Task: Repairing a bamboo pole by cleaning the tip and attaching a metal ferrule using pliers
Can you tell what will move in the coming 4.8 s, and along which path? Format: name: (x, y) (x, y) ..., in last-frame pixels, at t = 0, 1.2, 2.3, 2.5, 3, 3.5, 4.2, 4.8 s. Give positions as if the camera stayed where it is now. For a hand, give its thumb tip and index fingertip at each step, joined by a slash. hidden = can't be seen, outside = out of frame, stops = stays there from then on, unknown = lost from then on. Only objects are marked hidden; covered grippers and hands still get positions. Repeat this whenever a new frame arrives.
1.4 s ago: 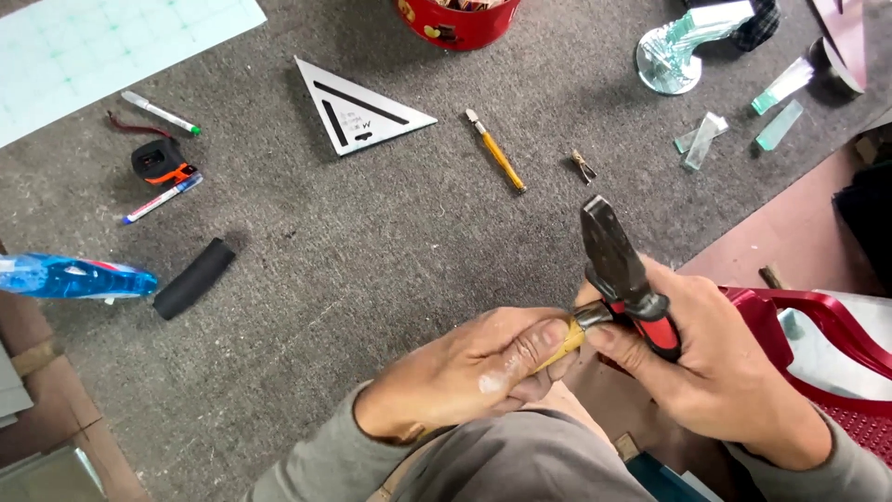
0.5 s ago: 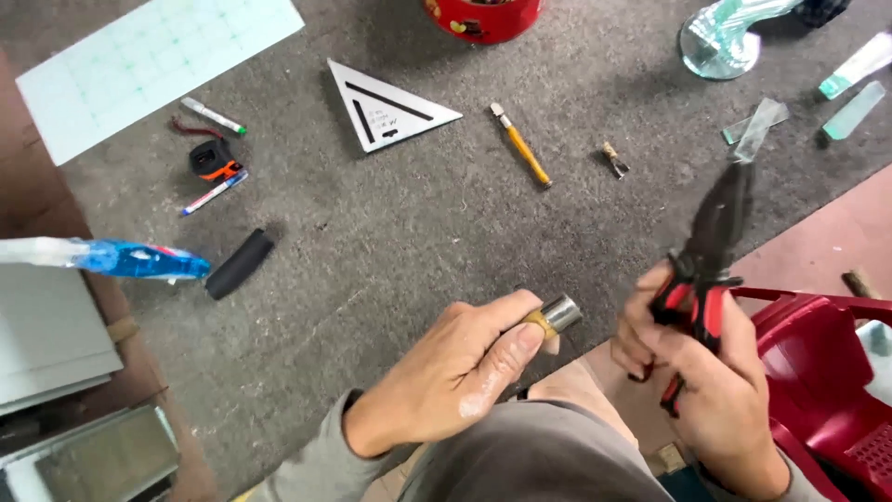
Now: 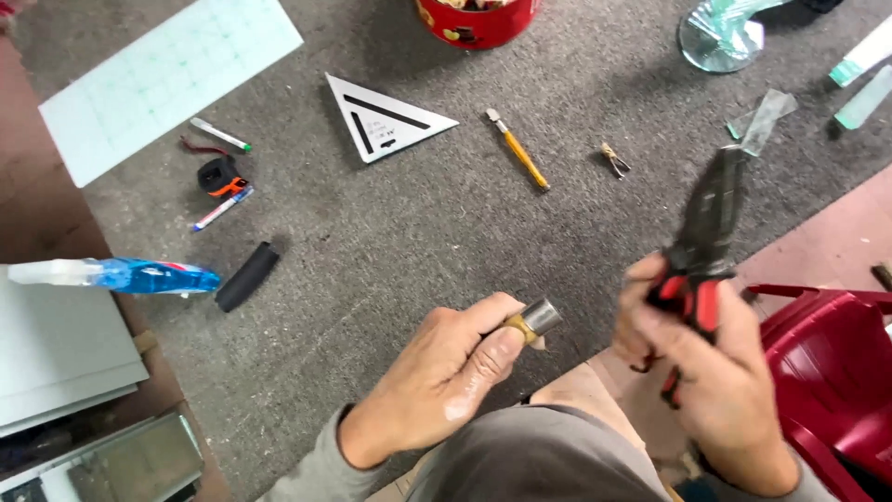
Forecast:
bamboo pole: (517, 329) (344, 439) (297, 472) (297, 460) (296, 490) (294, 488) (295, 487) (302, 475)
metal ferrule: (539, 317) (502, 303) (476, 337) (478, 319) (483, 334) (478, 322) stops
red and black pliers: (694, 272) (619, 261) hidden hidden hidden hidden hidden hidden
left hand: (518, 334)/(528, 352) (515, 319)/(474, 296) (494, 368)/(457, 355) (504, 351)/(447, 328) (483, 363)/(458, 340) (459, 354)/(455, 336) (455, 350)/(450, 339) (460, 331)/(442, 358)
right hand: (634, 320)/(622, 287) (542, 297)/(496, 257) (478, 317)/(487, 333) (482, 305)/(482, 319) (481, 315)/(493, 330) (481, 302)/(481, 312) (479, 301)/(492, 314) (485, 297)/(487, 321)

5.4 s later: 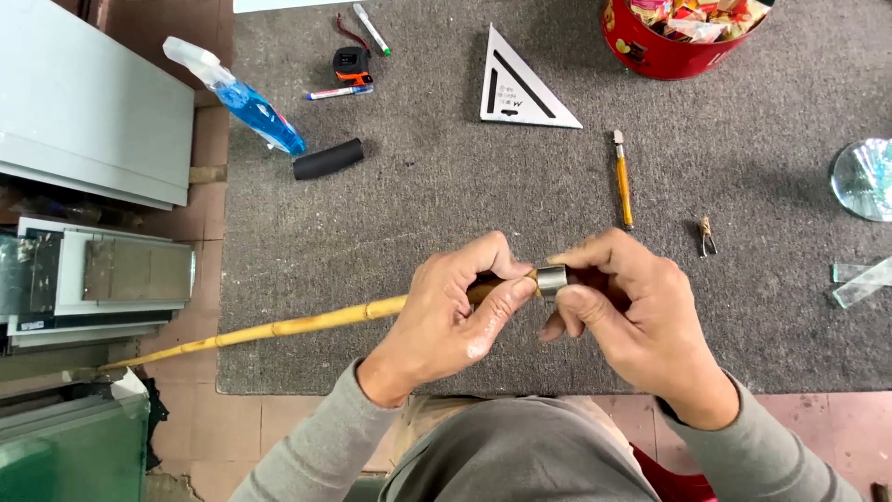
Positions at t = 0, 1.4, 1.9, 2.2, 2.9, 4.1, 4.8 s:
bamboo pole: (334, 318) (321, 314) (328, 305) (316, 306) (331, 325) (319, 302) (368, 301)
metal ferrule: (551, 279) (550, 274) (548, 265) (554, 263) (567, 262) (556, 251) (548, 270)
red and black pliers: hidden hidden hidden hidden (607, 294) (575, 327) (676, 281)
left hand: (534, 286)/(501, 300) (550, 296)/(539, 255) (542, 251)/(577, 257) (548, 259)/(581, 262) (561, 272)/(593, 255) (552, 262)/(569, 246) (551, 302)/(519, 284)
right hand: (565, 290)/(559, 279) (564, 279)/(573, 278) (566, 271)/(563, 270) (569, 286)/(558, 246) (613, 336)/(634, 304) (575, 355)/(586, 334) (628, 304)/(609, 287)

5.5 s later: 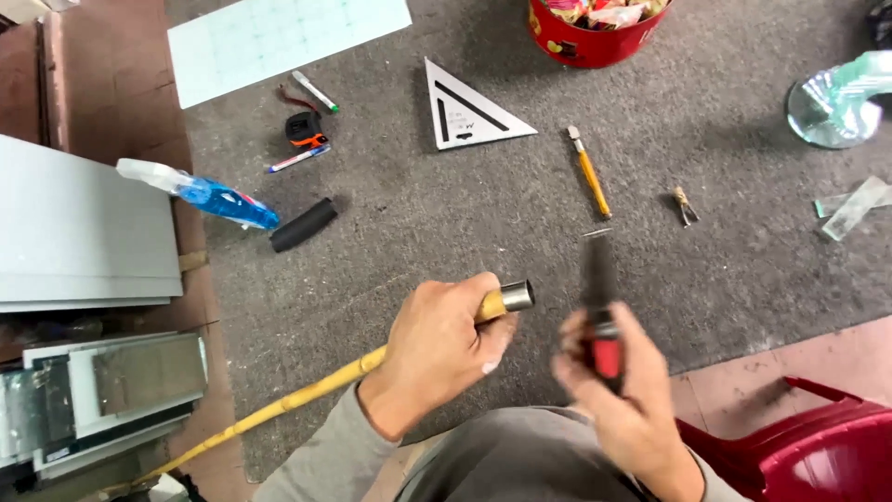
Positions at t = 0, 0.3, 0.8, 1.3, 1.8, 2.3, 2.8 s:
bamboo pole: (341, 378) (343, 376) (338, 389) (333, 389) (333, 392) (334, 404) (354, 394)
metal ferrule: (517, 296) (520, 295) (533, 307) (519, 302) (510, 309) (506, 317) (490, 307)
red and black pliers: (601, 321) (613, 314) (566, 323) (753, 270) (592, 338) (562, 340) (775, 276)
left hand: (512, 317)/(487, 333) (519, 322)/(493, 337) (515, 331)/(489, 343) (529, 332)/(492, 335) (487, 309)/(444, 350) (477, 311)/(443, 353) (465, 329)/(444, 353)
right hand: (578, 370)/(586, 347) (586, 358)/(595, 354) (575, 355)/(583, 337) (661, 326)/(670, 304) (583, 372)/(590, 335) (584, 374)/(602, 352) (645, 330)/(652, 300)

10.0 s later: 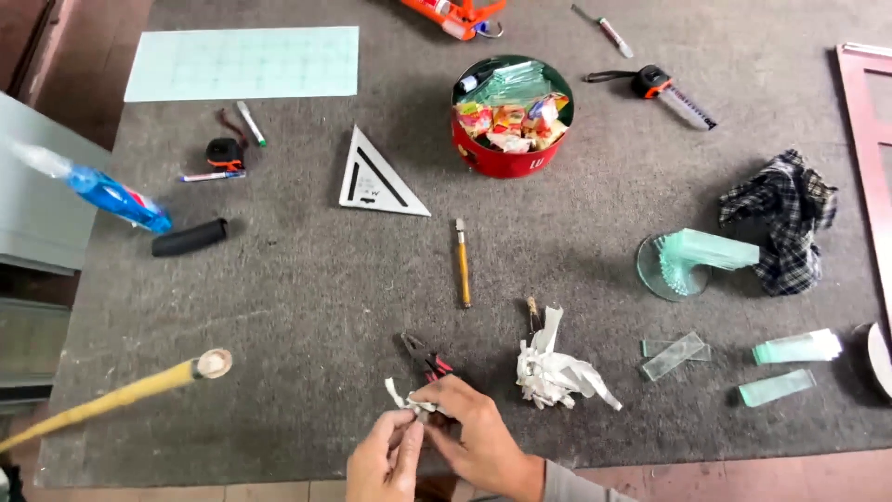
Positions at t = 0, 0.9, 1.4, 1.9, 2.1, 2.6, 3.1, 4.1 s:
bamboo pole: (111, 400) (139, 378) (118, 387) (130, 392) (113, 395) (118, 399) (112, 412) (124, 434)
metal ferrule: (212, 364) hidden hidden (236, 358) (219, 354) (225, 368) (208, 397) (207, 439)
small strip of white tissue: (410, 402) (226, 344) (230, 353) (232, 366) (215, 360) (220, 383) (212, 414) (220, 451)
left hand: (418, 427)/(419, 419) (233, 366)/(225, 330) (226, 371)/(218, 339) (229, 378)/(231, 350) (205, 379)/(221, 342) (228, 380)/(211, 374) (182, 419)/(202, 398) (179, 451)/(194, 448)
right hand: (421, 424)/(410, 400) (231, 350)/(225, 333) (236, 368)/(214, 359) (256, 345)/(255, 357) (247, 349)/(237, 365) (221, 384)/(220, 373) (222, 412)/(225, 392) (235, 435)/(240, 427)

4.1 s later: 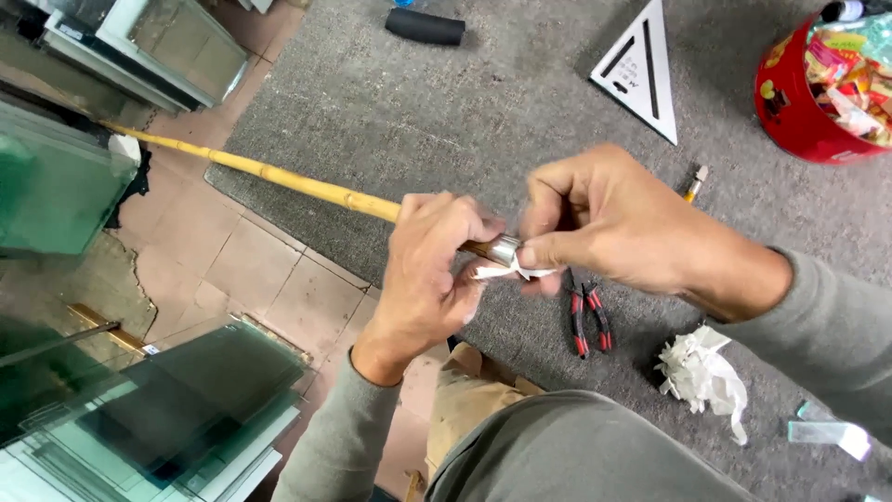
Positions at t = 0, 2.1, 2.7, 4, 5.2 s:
bamboo pole: (314, 188) (488, 167) (490, 167) (506, 173) (486, 183)
metal ferrule: (505, 251) (569, 226) (553, 227) (615, 226) hidden
red and black pliers: (585, 305) (870, 420) (746, 346) (643, 316) (643, 316)
small strip of white tissue: (513, 271) (573, 234) (541, 226) (614, 236) hidden
small two-pronged metal fitting: (724, 306) (724, 306) (724, 306) (701, 259) (653, 261)
left hand: (497, 249)/(486, 252) (582, 241)/(570, 226) (553, 227)/(583, 231) (614, 232)/(619, 188) (662, 254)/(634, 237)
right hand: (517, 262)/(540, 259) outside/(821, 422) (729, 344)/(715, 328) (698, 268)/(712, 262) (657, 308)/(688, 258)

